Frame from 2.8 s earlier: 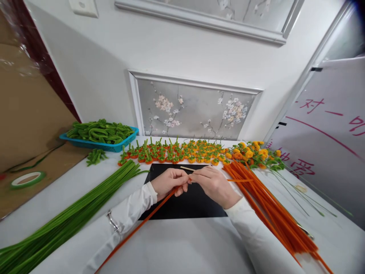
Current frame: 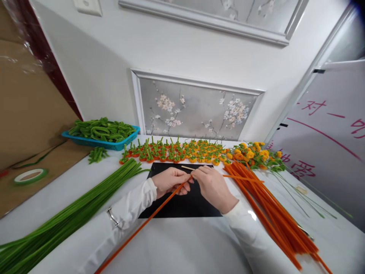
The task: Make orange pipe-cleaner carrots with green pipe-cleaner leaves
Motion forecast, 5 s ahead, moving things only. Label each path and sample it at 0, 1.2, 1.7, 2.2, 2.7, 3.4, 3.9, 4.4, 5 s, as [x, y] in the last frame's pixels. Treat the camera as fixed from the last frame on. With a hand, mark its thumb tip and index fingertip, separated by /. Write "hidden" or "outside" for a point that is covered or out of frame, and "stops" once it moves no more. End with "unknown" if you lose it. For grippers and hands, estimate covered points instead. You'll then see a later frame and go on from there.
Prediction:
long orange pipe cleaner: [188, 180] [213, 179] [236, 178] [259, 178] [255, 182] [244, 182] [242, 187] stops
thin wooden stick: [188, 168] [188, 168] [188, 170] [205, 170] [203, 184] [198, 183] [194, 165] [188, 178] [189, 182]
left hand: [193, 174]/[192, 182] [179, 183]/[177, 183] [184, 169]/[187, 169] [190, 170]/[192, 174] [188, 172]/[193, 192] [195, 187]/[189, 193] [186, 173]/[186, 178] [188, 180]/[186, 190] [187, 183]/[188, 186]
right hand: [198, 176]/[194, 180] [221, 172]/[218, 172] [201, 172]/[196, 173] [214, 163]/[208, 163] [206, 172]/[203, 174] [199, 178]/[192, 181] [191, 186]/[189, 191] [198, 177]/[192, 177] [199, 177]/[195, 177]

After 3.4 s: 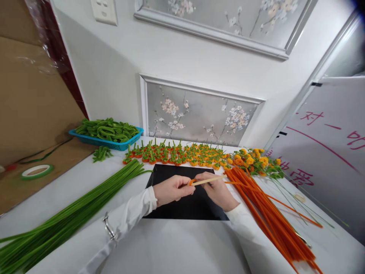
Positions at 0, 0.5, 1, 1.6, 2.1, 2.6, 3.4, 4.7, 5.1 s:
long orange pipe cleaner: [245, 186] [243, 190] [245, 191] [245, 190] [252, 194] [250, 195] [252, 197] [250, 195] [250, 195]
thin wooden stick: [205, 181] [201, 165] [195, 177] [195, 181] [202, 189] [212, 178] [203, 185] [202, 187] [208, 181]
left hand: [198, 188]/[191, 194] [189, 175]/[188, 180] [191, 181]/[189, 191] [190, 184]/[190, 188] [192, 184]/[194, 189] [192, 180]/[198, 178] [191, 184]/[195, 187] [188, 184]/[194, 187] [190, 180]/[197, 181]
right hand: [201, 180]/[194, 182] [193, 188]/[191, 192] [201, 178]/[195, 178] [202, 179]/[197, 179] [200, 181]/[200, 189] [195, 187]/[199, 198] [202, 179]/[199, 180] [202, 176]/[198, 178] [199, 183]/[200, 192]

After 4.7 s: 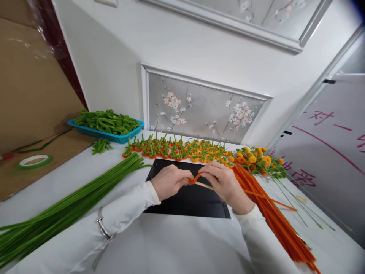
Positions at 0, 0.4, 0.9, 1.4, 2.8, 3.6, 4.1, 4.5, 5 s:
long orange pipe cleaner: [252, 194] [253, 194] [243, 191] [249, 191] [192, 178] [195, 182] [194, 184] [194, 184] [194, 188]
thin wooden stick: [204, 186] [211, 179] [201, 170] [205, 187] [201, 181] [200, 185] [201, 186] [202, 186] [207, 196]
left hand: [187, 181]/[193, 184] [190, 176]/[197, 177] [184, 170]/[191, 172] [187, 181]/[196, 183] [184, 177]/[194, 178] [194, 184]/[195, 188] [192, 189]/[194, 191] [193, 190]/[195, 188] [193, 192]/[193, 194]
right hand: [203, 173]/[198, 175] [200, 180]/[200, 189] [198, 184]/[199, 190] [202, 173]/[199, 176] [201, 172]/[197, 174] [199, 174]/[197, 178] [201, 175]/[197, 178] [201, 175]/[198, 180] [199, 182]/[199, 189]

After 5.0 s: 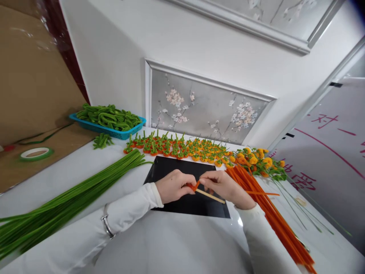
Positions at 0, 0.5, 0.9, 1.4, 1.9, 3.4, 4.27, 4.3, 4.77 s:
long orange pipe cleaner: [194, 186] [192, 177] [189, 178] [195, 182] [192, 175] [193, 173] [188, 174] [188, 174] [194, 183]
thin wooden stick: [208, 195] [203, 175] [196, 175] [206, 189] [202, 172] [203, 169] [197, 169] [197, 170] [204, 188]
left hand: [194, 190]/[193, 192] [188, 176]/[193, 178] [186, 175]/[190, 177] [191, 183]/[195, 185] [189, 173]/[195, 171] [192, 174]/[198, 173] [185, 172]/[189, 174] [185, 173]/[189, 174] [189, 185]/[193, 187]
right hand: [200, 180]/[200, 187] [197, 185]/[200, 196] [198, 182]/[196, 186] [200, 175]/[202, 181] [194, 186]/[201, 198] [196, 179]/[196, 185] [196, 178]/[194, 178] [197, 178]/[193, 177] [199, 175]/[198, 178]

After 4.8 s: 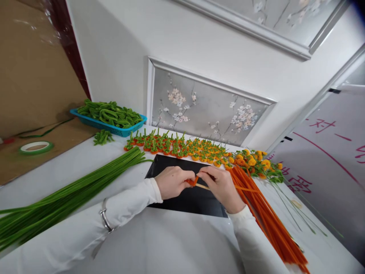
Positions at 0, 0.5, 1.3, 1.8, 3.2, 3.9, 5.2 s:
long orange pipe cleaner: [193, 182] [193, 178] [189, 177] [195, 181] [191, 179] [197, 183] [193, 165]
thin wooden stick: [203, 187] [206, 182] [193, 175] [203, 187] [192, 175] [210, 186] [203, 161]
left hand: [189, 184]/[192, 186] [190, 179]/[196, 182] [188, 175]/[192, 177] [187, 181]/[196, 186] [186, 178]/[190, 182] [190, 183]/[204, 178] [192, 169]/[201, 161]
right hand: [200, 174]/[198, 177] [199, 178]/[201, 190] [193, 180]/[191, 183] [201, 173]/[198, 176] [194, 176]/[196, 179] [199, 176]/[203, 184] [198, 168]/[198, 162]

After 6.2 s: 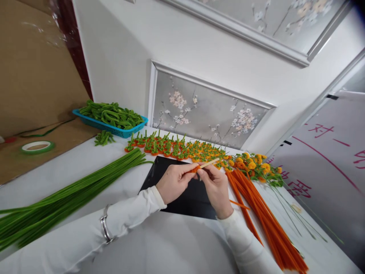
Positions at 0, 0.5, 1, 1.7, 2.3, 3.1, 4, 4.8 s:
long orange pipe cleaner: [195, 170] [197, 171] [196, 170] [195, 173] [196, 178] [195, 178] [195, 171] [197, 182]
thin wooden stick: [205, 164] [208, 166] [207, 169] [198, 171] [206, 182] [200, 177] [200, 168] [205, 185]
left hand: [195, 173]/[204, 167] [197, 175]/[205, 176] [195, 171]/[199, 171] [192, 171]/[196, 171] [193, 179]/[197, 181] [190, 177]/[195, 177] [192, 171]/[197, 167] [193, 182]/[199, 185]
right hand: [200, 170]/[196, 168] [202, 172]/[199, 173] [200, 173]/[197, 177] [201, 177]/[198, 178] [202, 176]/[205, 188] [204, 175]/[199, 176] [201, 184]/[207, 195] [206, 173]/[204, 177]

